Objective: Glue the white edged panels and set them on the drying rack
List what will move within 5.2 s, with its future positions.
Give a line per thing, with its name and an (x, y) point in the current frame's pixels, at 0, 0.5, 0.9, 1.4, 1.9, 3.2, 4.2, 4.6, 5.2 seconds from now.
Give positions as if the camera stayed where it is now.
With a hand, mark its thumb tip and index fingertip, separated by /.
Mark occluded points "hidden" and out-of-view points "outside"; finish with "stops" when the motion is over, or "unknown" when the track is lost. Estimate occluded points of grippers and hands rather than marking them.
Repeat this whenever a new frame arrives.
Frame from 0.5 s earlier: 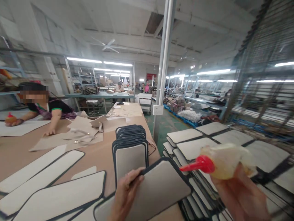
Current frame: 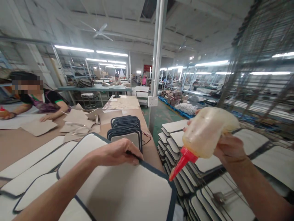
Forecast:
glue bottle with red nozzle: (205, 135) (204, 141) (209, 144) (205, 138) (201, 146) (202, 157) (198, 150) (192, 149) (187, 155)
white panel with dark edging: (120, 184) (123, 206) (117, 200) (108, 200) (104, 204) (95, 205) (119, 182) (123, 182) (117, 195)
left hand: (139, 162)/(144, 166) (144, 173)/(149, 177) (137, 167)/(138, 171) (128, 162)/(126, 167) (124, 161)/(123, 166) (114, 159)/(117, 160) (120, 157)/(117, 159) (120, 157)/(120, 162) (118, 158)/(117, 161)
right hand: (213, 130)/(202, 114) (215, 137)/(194, 117) (219, 142)/(203, 118) (210, 139)/(208, 120) (206, 146)/(203, 130) (206, 159)/(199, 139) (199, 153)/(209, 140) (194, 151)/(202, 136) (189, 157)/(193, 140)

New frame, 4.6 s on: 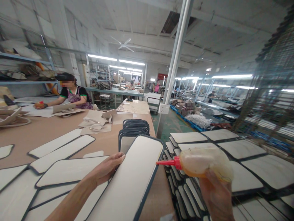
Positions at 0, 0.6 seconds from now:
glue bottle with red nozzle: (202, 162) (196, 168)
white panel with dark edging: (129, 181) (122, 193)
right hand: (204, 164)/(215, 151) (198, 170)/(204, 153)

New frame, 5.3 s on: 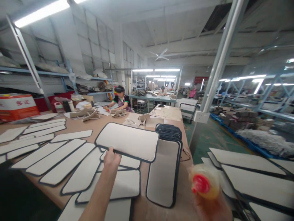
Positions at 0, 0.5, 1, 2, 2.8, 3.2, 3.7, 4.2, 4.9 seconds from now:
glue bottle with red nozzle: (205, 182) (190, 176) (206, 179) (235, 163) (230, 167) (238, 171) (244, 178) (244, 181) (233, 192)
white panel with dark edging: hidden (154, 146) (171, 162) (132, 181) (128, 187) (131, 181) (142, 176) (152, 174) (157, 175)
right hand: (213, 179)/(203, 170) (203, 176)/(193, 169) (219, 180)/(210, 173) (249, 161)/(233, 147) (241, 168)/(230, 145) (248, 172)/(242, 153) (251, 180)/(263, 167) (249, 181)/(261, 172) (236, 193)/(242, 181)

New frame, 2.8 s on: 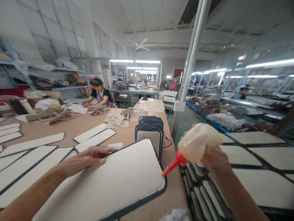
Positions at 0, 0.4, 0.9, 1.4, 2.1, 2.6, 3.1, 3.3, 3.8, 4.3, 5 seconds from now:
glue bottle with red nozzle: (197, 144) (203, 146) (207, 151) (207, 153) (199, 164) (194, 170) (195, 158) (196, 153) (189, 159) (206, 160) (226, 135)
white panel with dark edging: (108, 184) (112, 177) (124, 169) (135, 166) (140, 165) (138, 159) (134, 150) (135, 154) (134, 158) (129, 161) (130, 164)
left hand: (109, 160)/(120, 150) (110, 157)/(119, 146) (117, 156)/(125, 146) (128, 153)/(132, 144) (136, 145)/(136, 137) (133, 140)/(134, 134) (129, 136)/(129, 129) (129, 138)/(130, 131) (130, 139)/(130, 131) (126, 139)/(127, 131) (114, 153)/(118, 145)
right hand: (203, 144)/(198, 127) (209, 146)/(206, 132) (211, 151)/(219, 140) (209, 152)/(217, 144) (201, 164)/(205, 153) (195, 174)/(199, 157) unknown

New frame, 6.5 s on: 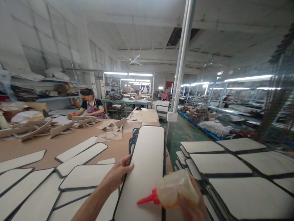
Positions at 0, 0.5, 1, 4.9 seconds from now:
glue bottle with red nozzle: (175, 189) (173, 186) (202, 162) hidden
white panel with dark edging: (143, 175) (148, 170) (155, 171) outside
left hand: (139, 165)/(140, 154) (142, 162)/(145, 152) (149, 162)/(154, 154) (194, 204)/(183, 184)
right hand: (184, 185)/(186, 166) (183, 174)/(188, 159) (199, 167)/(210, 158) unknown

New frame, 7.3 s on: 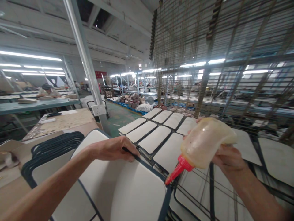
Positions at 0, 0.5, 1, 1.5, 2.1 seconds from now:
glue bottle with red nozzle: (204, 144) (203, 140) (193, 146) (185, 152) (186, 155)
white panel with dark edging: (120, 184) (114, 180) (102, 188) (96, 189) (100, 183)
left hand: (136, 161)/(142, 163) (130, 154)/(135, 157) (123, 154)/(124, 159) (117, 154)/(114, 162) (117, 153)/(115, 161)
right hand: (210, 143)/(199, 120) (206, 143)/(203, 122) (195, 149)/(192, 129) (186, 153)/(184, 134) (186, 157)/(186, 136)

